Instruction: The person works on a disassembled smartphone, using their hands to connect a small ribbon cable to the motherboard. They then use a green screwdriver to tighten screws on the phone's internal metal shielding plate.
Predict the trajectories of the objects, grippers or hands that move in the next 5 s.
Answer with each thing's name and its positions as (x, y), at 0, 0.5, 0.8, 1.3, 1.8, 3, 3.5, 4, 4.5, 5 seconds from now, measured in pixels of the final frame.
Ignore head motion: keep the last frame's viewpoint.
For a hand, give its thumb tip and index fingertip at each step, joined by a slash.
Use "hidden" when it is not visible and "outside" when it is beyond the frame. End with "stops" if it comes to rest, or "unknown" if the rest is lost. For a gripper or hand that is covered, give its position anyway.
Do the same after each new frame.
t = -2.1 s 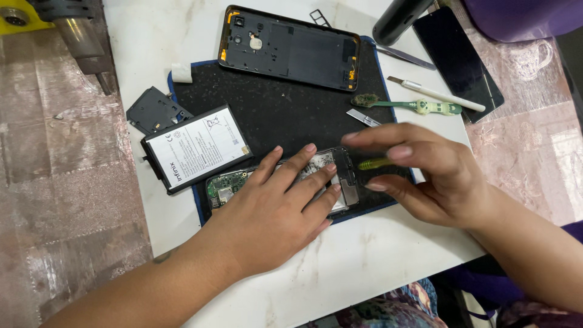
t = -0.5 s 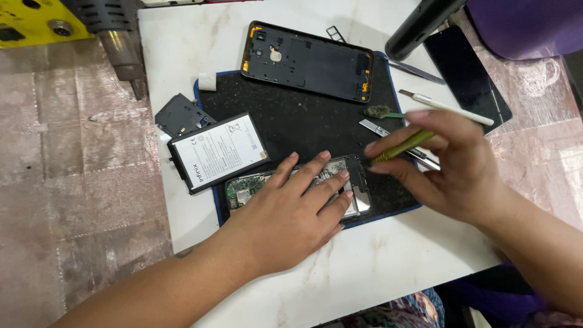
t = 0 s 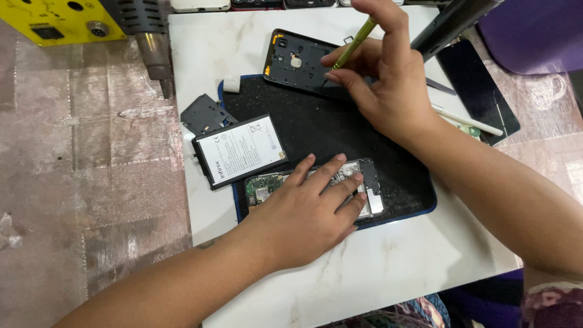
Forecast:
green screwdriver: (353, 46) (332, 40) (328, 39) (410, 58) (419, 114) (417, 113) (421, 115) (422, 118) (425, 122) (402, 157)
right hand: (337, 69)/(362, 14) (320, 64)/(342, 8) (317, 62)/(338, 10) (386, 82)/(447, 9) (404, 133)/(437, 69) (398, 134)/(432, 73) (400, 137)/(438, 74) (400, 139)/(442, 78) (399, 144)/(447, 89) (391, 162)/(415, 142)

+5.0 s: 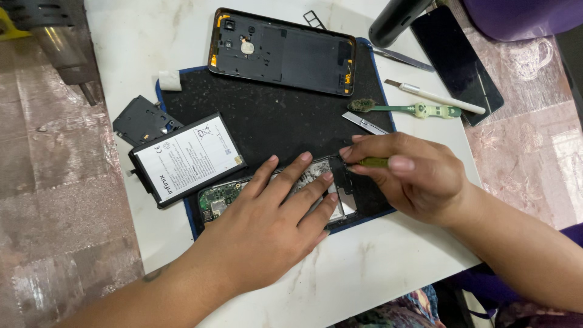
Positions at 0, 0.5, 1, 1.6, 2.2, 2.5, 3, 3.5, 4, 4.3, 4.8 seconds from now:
green screwdriver: (373, 162) (360, 159) (362, 147) (369, 142) (373, 137) (364, 149) (365, 145) (362, 150) (367, 149) (378, 143) (374, 142)
right hand: (364, 164)/(386, 150) (349, 171)/(370, 140) (358, 157)/(361, 120) (362, 157)/(373, 118) (358, 151)/(374, 109) (360, 172)/(378, 138) (355, 169)/(374, 129) (357, 173)/(375, 141) (367, 177)/(384, 141) (354, 164)/(397, 115) (350, 168)/(385, 118)

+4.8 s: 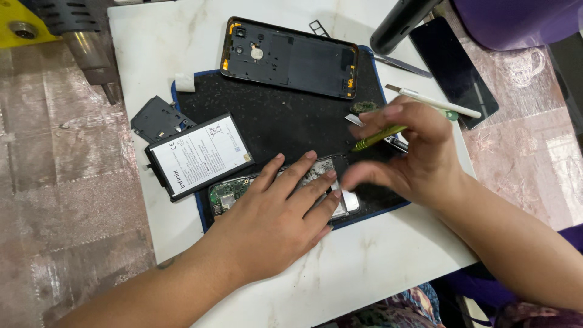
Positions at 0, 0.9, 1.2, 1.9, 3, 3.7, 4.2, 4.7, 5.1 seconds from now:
green screwdriver: (376, 138) (362, 153) (374, 148) (365, 152) (275, 28) (390, 73) (399, 129) (391, 137) (391, 145)
left hand: (327, 233)/(335, 196) (329, 236)/(334, 199) (330, 237)/(336, 200) (328, 234)/(333, 198) (323, 237)/(330, 205) (321, 241)/(329, 204) (324, 238)/(330, 202) (321, 230)/(328, 200) (316, 225)/(327, 197)
right hand: (354, 164)/(386, 114) (353, 161)/(383, 139) (342, 165)/(383, 124) (352, 164)/(376, 136) (267, 53)/outside (369, 102)/(414, 14) (385, 157)/(406, 83) (379, 164)/(399, 94) (378, 172)/(398, 100)

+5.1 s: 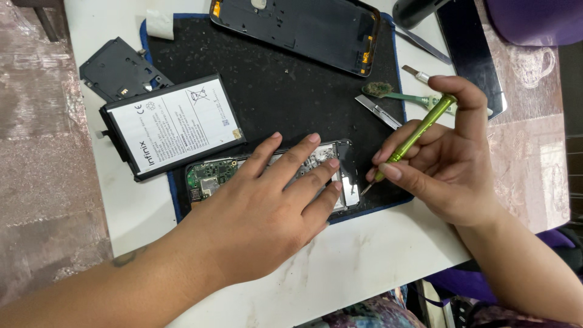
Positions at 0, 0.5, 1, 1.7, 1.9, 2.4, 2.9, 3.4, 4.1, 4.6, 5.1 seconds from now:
green screwdriver: (413, 138) (414, 133) (411, 133) (412, 135) (412, 135) (427, 138) (422, 150) (423, 146) (426, 145) (426, 150) (425, 153)
left hand: (318, 222)/(331, 190) (318, 223)/(331, 192) (319, 223)/(332, 191) (316, 221)/(344, 191) (317, 222)/(347, 190) (321, 233)/(347, 191) (323, 227)/(347, 189) (323, 229)/(345, 190) (321, 228)/(343, 193) (320, 225)/(346, 200) (320, 226)/(349, 202)
right hand: (391, 165)/(433, 84) (391, 157)/(439, 86) (389, 158)/(439, 89) (386, 163)/(440, 92) (385, 163)/(441, 91) (394, 163)/(462, 88) (390, 178)/(448, 105) (391, 172)/(445, 100) (393, 171)/(454, 100) (392, 179)/(457, 107) (390, 184)/(448, 112)

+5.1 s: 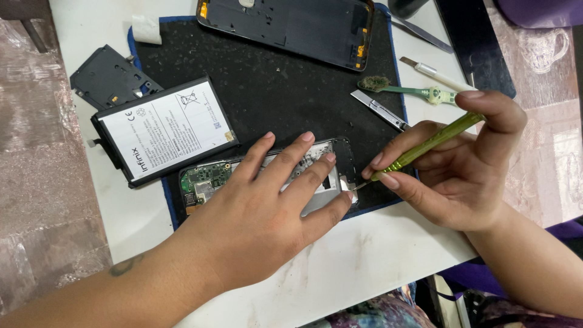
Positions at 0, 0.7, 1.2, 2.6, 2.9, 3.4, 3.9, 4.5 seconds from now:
green screwdriver: (426, 146) (428, 145) (432, 144) (408, 133) (409, 131) (429, 167) (440, 171) (444, 144)
left hand: (318, 222)/(347, 197) (317, 223)/(345, 198) (316, 222)/(343, 188) (321, 224)/(344, 196) (320, 223)/(343, 194) (316, 227)/(346, 192) (318, 225)/(343, 186) (319, 227)/(352, 190)
right hand: (390, 177)/(450, 103) (395, 170)/(463, 99) (398, 170)/(469, 100) (385, 164)/(428, 86) (384, 164)/(431, 88) (395, 187)/(455, 129) (394, 190)/(460, 143) (401, 171)/(480, 98)

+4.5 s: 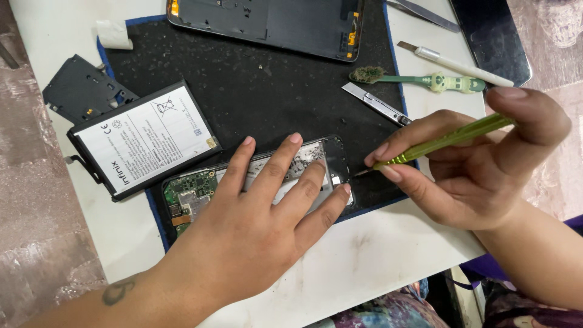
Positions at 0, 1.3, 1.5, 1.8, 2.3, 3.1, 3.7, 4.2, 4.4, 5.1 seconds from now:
green screwdriver: (435, 144) (456, 141) (381, 190) (372, 191) (362, 185) (351, 218) (469, 157) (428, 171) (425, 169) (414, 184)
left hand: (309, 231)/(343, 191) (309, 232)/(332, 196) (309, 228)/(332, 195) (311, 228)/(330, 196) (311, 229)/(329, 198) (310, 226)/(324, 197) (309, 227)/(332, 191) (309, 229)/(336, 193) (308, 228)/(335, 193) (307, 225)/(338, 188)
right hand: (393, 171)/(470, 96) (400, 172)/(399, 143) (377, 186)/(366, 177) (370, 183)/(361, 177) (371, 180)/(351, 169) (363, 199)/(344, 177) (421, 172)/(411, 153) (413, 175)/(432, 154) (412, 172)/(433, 154) (382, 187)/(420, 155)

